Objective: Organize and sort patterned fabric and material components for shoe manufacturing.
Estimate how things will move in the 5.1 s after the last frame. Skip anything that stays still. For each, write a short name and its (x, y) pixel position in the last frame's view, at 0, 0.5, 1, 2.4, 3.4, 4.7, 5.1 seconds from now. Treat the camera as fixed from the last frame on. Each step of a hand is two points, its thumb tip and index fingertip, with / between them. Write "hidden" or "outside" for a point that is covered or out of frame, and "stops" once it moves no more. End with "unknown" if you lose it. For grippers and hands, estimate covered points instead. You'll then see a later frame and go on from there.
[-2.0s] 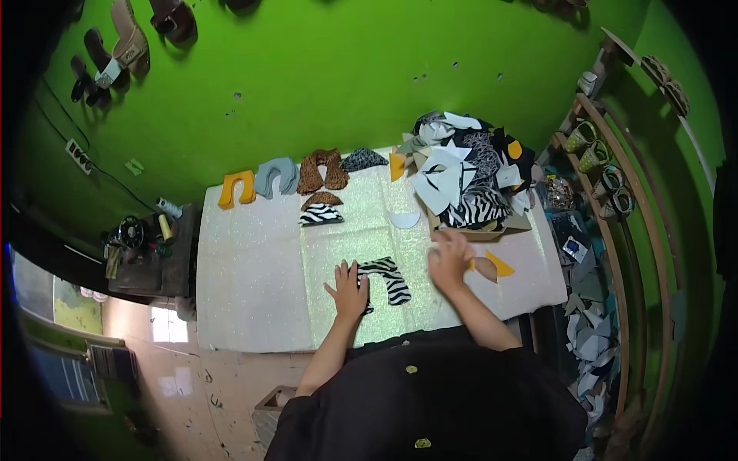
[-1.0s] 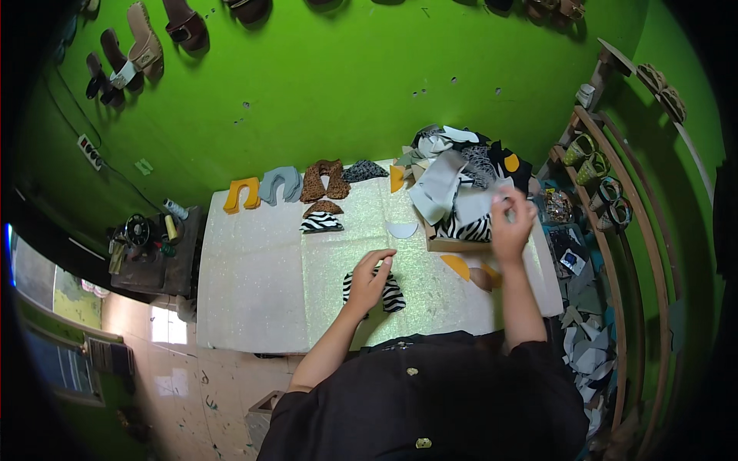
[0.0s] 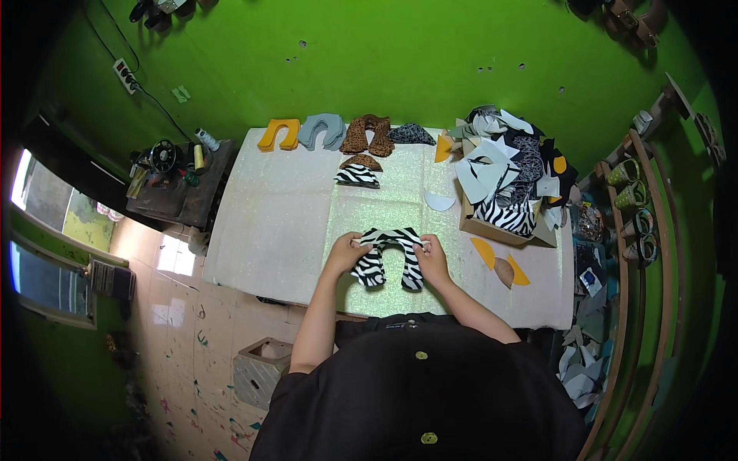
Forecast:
stack of zebra-print U-shaped pieces: (403, 246) (392, 242) (401, 243) (401, 243) (394, 243) (421, 232) (421, 232)
zebra-print U-shaped piece: (505, 216) (505, 216) (505, 216) (505, 141) (394, 241) (415, 239) (415, 239)
left hand: (371, 249)/(366, 243) (389, 265)/(364, 239) (393, 252)/(387, 225) (396, 222)/(393, 202) (375, 258)/(366, 249) (382, 257)/(382, 239) (391, 250)/(391, 232)
right hand: (414, 248)/(419, 239) (398, 268)/(417, 240) (400, 261)/(408, 231) (534, 173)/(534, 168) (423, 267)/(424, 263) (515, 224)/(528, 205) (534, 206)/(538, 202)

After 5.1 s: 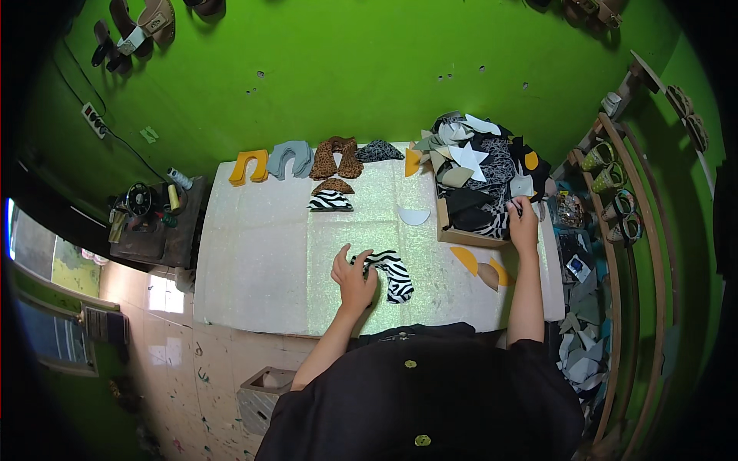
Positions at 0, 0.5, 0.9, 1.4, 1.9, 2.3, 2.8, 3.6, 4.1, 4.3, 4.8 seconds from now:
stack of zebra-print U-shaped pieces: (386, 262) (386, 262) (386, 262) (386, 262) (386, 262) (386, 262) (386, 262) (386, 262) (375, 265) (372, 266) (368, 266)
zebra-print U-shaped piece: (497, 219) (510, 206) (486, 206) (449, 220) (378, 267) (366, 259) (321, 267) (369, 273) (378, 261) stops
zebra-print U-shaped piece with grey backing: hidden hidden hidden hidden hidden (382, 259) (378, 258) (381, 274) hidden hidden hidden
left hand: (373, 271)/(370, 253) (383, 263)/(381, 246) (396, 253)/(397, 238) (416, 245)/(406, 222) (377, 263)/(370, 248) (369, 272)/(373, 249) (327, 275)/(327, 272) (369, 290)/(373, 268) (366, 270)/(362, 253) (372, 273)/(364, 245) (370, 273)/(372, 258)
right hand: (510, 207)/(514, 203) (536, 184)/(536, 178) (532, 184)/(531, 181) (459, 239)/(461, 229) (399, 276)/(397, 268) (397, 262)/(383, 250) (395, 256)/(399, 254) (380, 276)/(366, 238) (392, 265)/(395, 253) (390, 273)/(396, 251) (379, 273)/(384, 263)

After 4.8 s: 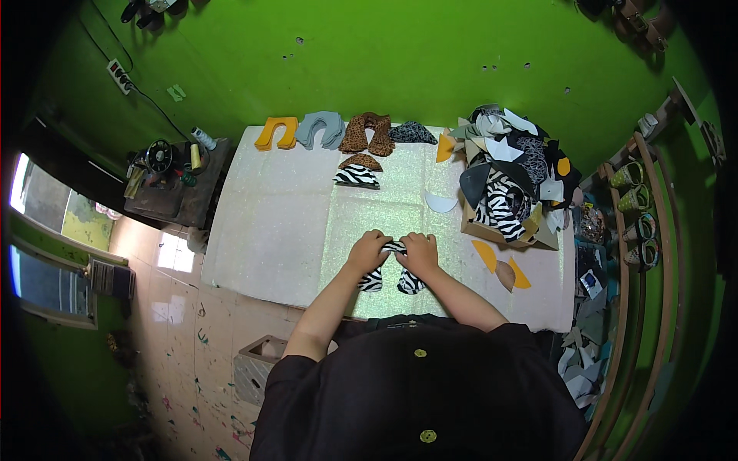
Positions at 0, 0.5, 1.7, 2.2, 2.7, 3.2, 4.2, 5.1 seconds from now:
stack of zebra-print U-shaped pieces: (393, 248) (409, 272) (409, 272) (397, 261) (391, 256) (391, 249) (399, 253) (399, 253)
zebra-print U-shaped piece: (503, 204) (503, 204) (430, 245) (394, 243) (394, 251) (393, 248) (399, 252) (399, 252)
zebra-print U-shaped piece: hidden hidden (494, 219) (494, 219) (494, 219) (494, 219) (494, 219) (511, 207)
left hand: (387, 255)/(391, 240) (388, 254)/(390, 241) (424, 251)/(426, 246) (375, 250)/(367, 240) (392, 270)/(388, 229) (390, 255)/(383, 237) (389, 275)/(381, 253) (397, 262)/(391, 244)
right hand: (396, 255)/(402, 246) (436, 220)/(445, 207) (458, 255)/(477, 232) (413, 254)/(419, 242) (399, 268)/(404, 228) (397, 258)/(404, 238) (408, 270)/(408, 254) (518, 201)/(516, 203)

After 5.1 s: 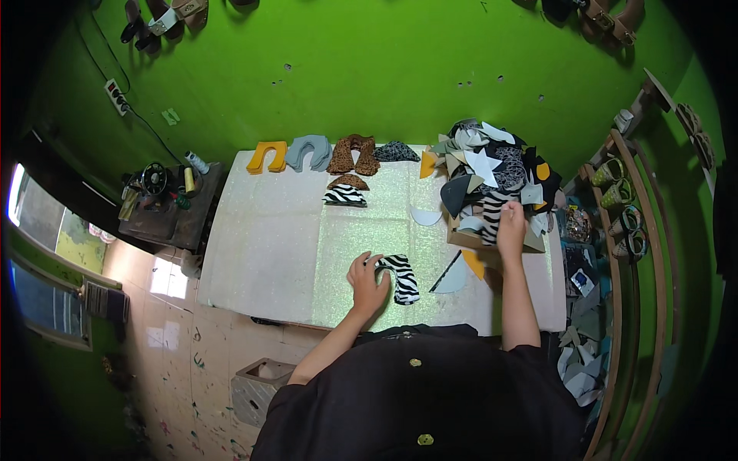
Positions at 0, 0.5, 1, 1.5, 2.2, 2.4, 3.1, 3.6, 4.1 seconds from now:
zebra-print U-shaped piece: (494, 214) (390, 268) (381, 264) stops
left hand: (387, 274)/(381, 258) (387, 273)/(389, 269) (364, 267)/(361, 267) (368, 276)/(353, 265) (382, 279)/(365, 257) (386, 277)/(382, 252) (376, 276)/(363, 253) (367, 286)/(354, 285) (370, 286)/(353, 283)
right hand: (500, 208)/(498, 211) (412, 266)/(415, 252) (403, 276)/(405, 258) (402, 281)/(404, 273) (396, 288)/(401, 263) (391, 279)/(396, 251) (399, 278)/(409, 260) (405, 291)/(418, 287) (405, 291)/(418, 287)

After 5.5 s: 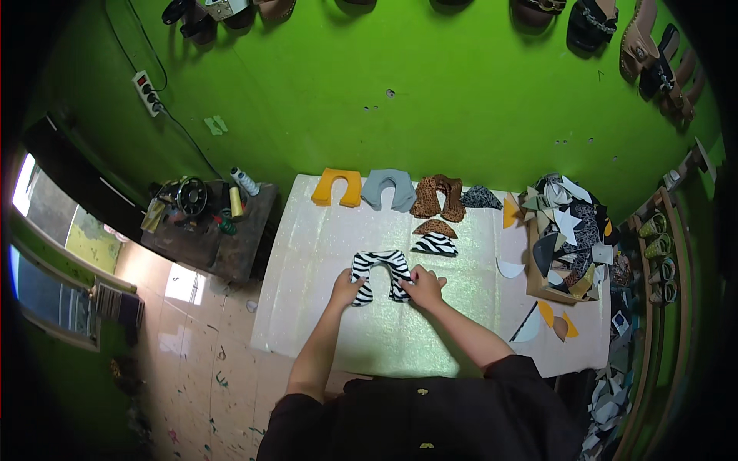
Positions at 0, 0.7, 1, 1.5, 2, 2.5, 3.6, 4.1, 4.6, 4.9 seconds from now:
stack of zebra-print U-shaped pieces: (381, 262) (385, 219) stops
zebra-print U-shaped piece: (381, 259) (385, 217) stops
black half-moon piece: (544, 252) (544, 252) (544, 252) (544, 252) (544, 252) (544, 252) (537, 253) (549, 262) (549, 270) (524, 305)
black half-moon piece with pale backing: hidden hidden hidden hidden hidden hidden hidden (565, 279) (591, 263) (576, 283)
left hand: (364, 279)/(360, 274) (373, 234)/(367, 229) (397, 245)/(397, 221) (428, 260)/(433, 237) (422, 267)/(422, 229) (472, 321)/(477, 295) (528, 271)/(513, 259) (530, 265)/(526, 264) (528, 271)/(525, 271) (504, 306)/(501, 303)
right hand: (401, 285)/(413, 282) (402, 244)/(409, 239) (430, 264)/(444, 234) (446, 262)/(444, 241) (447, 279)/(459, 254) (512, 336)/(540, 330) (549, 284)/(551, 277) (570, 287)/(567, 287) (589, 280)/(591, 276) (578, 295)/(582, 287)

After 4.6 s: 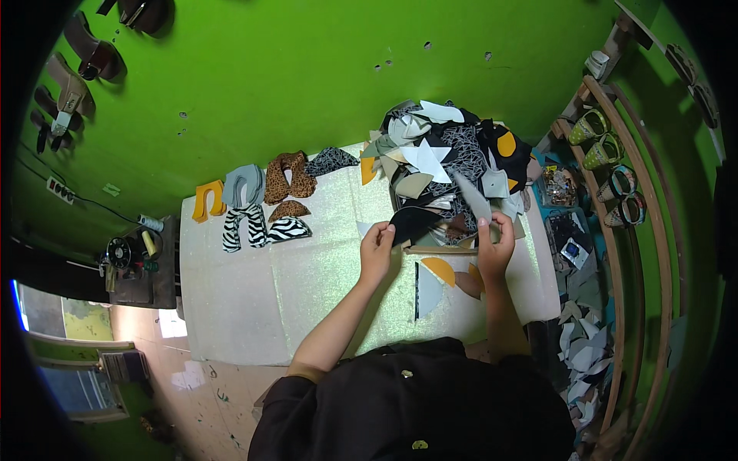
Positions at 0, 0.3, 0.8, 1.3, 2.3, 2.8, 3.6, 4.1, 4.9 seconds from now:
black half-moon piece: (412, 224) (397, 269) (379, 309) (383, 295) (393, 298) (379, 297) stops
black half-moon piece with pale backing: (473, 201) (446, 235) (395, 300) (389, 273) (393, 296) (382, 295) stops
black half-moon piece with pale backing: (427, 290) (427, 290) (427, 290) (427, 290) (427, 283) (418, 297) (385, 289) stops
left hand: (392, 229)/(393, 228) (380, 274)/(380, 269) (387, 309)/(387, 288) (378, 304)/(373, 289) (383, 309)/(386, 289) (410, 325)/(406, 296) (379, 309)/(364, 297) (377, 310)/(372, 297) (376, 301)/(375, 287)
right hand: (482, 221)/(486, 215) (461, 246)/(468, 234) (405, 298)/(401, 288) (408, 281)/(411, 275) (423, 296)/(443, 272) (423, 286)/(427, 269) (399, 303)/(406, 285) (397, 304)/(402, 290) (399, 301)/(396, 288)

